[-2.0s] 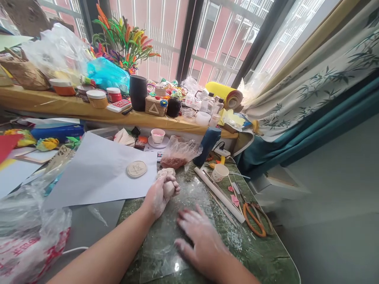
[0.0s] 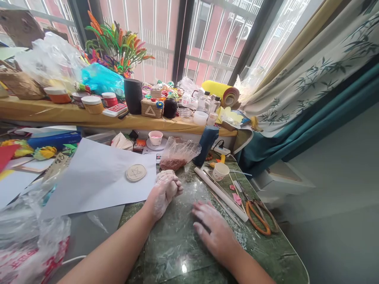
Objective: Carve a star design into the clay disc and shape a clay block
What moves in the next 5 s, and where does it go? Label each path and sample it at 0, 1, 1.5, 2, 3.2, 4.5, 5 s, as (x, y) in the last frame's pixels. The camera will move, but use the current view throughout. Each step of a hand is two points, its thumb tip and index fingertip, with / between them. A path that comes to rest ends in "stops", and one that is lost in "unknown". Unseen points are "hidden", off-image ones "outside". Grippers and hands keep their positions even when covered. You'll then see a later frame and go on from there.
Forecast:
smooth off-white clay block: (171, 189) (188, 213) (189, 217) (240, 186) (215, 210) (197, 215) (203, 193)
left hand: (176, 176)/(176, 181) (170, 175)/(172, 178) (148, 169)/(151, 175) (144, 169)/(151, 176) (185, 220)/(187, 205) (182, 191)/(179, 190) (171, 176)/(174, 179)
right hand: (192, 230)/(187, 217) (202, 215)/(199, 202) (187, 223)/(184, 212) (229, 193)/(238, 175) (210, 207)/(208, 201) (195, 217)/(195, 205) (199, 199)/(202, 188)

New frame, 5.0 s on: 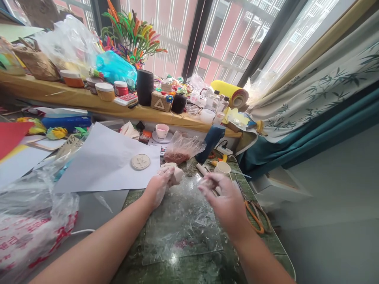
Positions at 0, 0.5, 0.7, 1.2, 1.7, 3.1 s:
smooth off-white clay block: (206, 185) (169, 189) (170, 190) (206, 174) (177, 204) (223, 170)
right hand: (201, 190)/(205, 180) (188, 200)/(187, 192) (171, 194)/(172, 182) (199, 184)/(199, 177) (177, 206)/(175, 194) (226, 184)/(227, 172)

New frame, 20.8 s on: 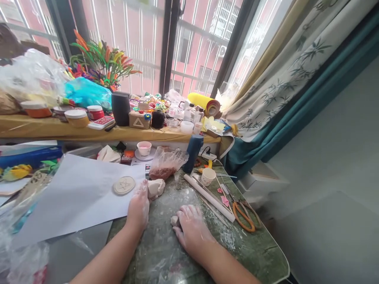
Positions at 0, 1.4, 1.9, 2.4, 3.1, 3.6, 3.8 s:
smooth off-white clay block: (175, 221) (221, 179) (176, 219) (193, 205) (178, 222) (177, 226) (175, 227)
right hand: (177, 230)/(177, 223) (213, 195)/(214, 188) (176, 227)/(175, 213) (190, 208)/(188, 200) (186, 226)/(183, 214) (176, 233)/(173, 222) (177, 234)/(172, 225)

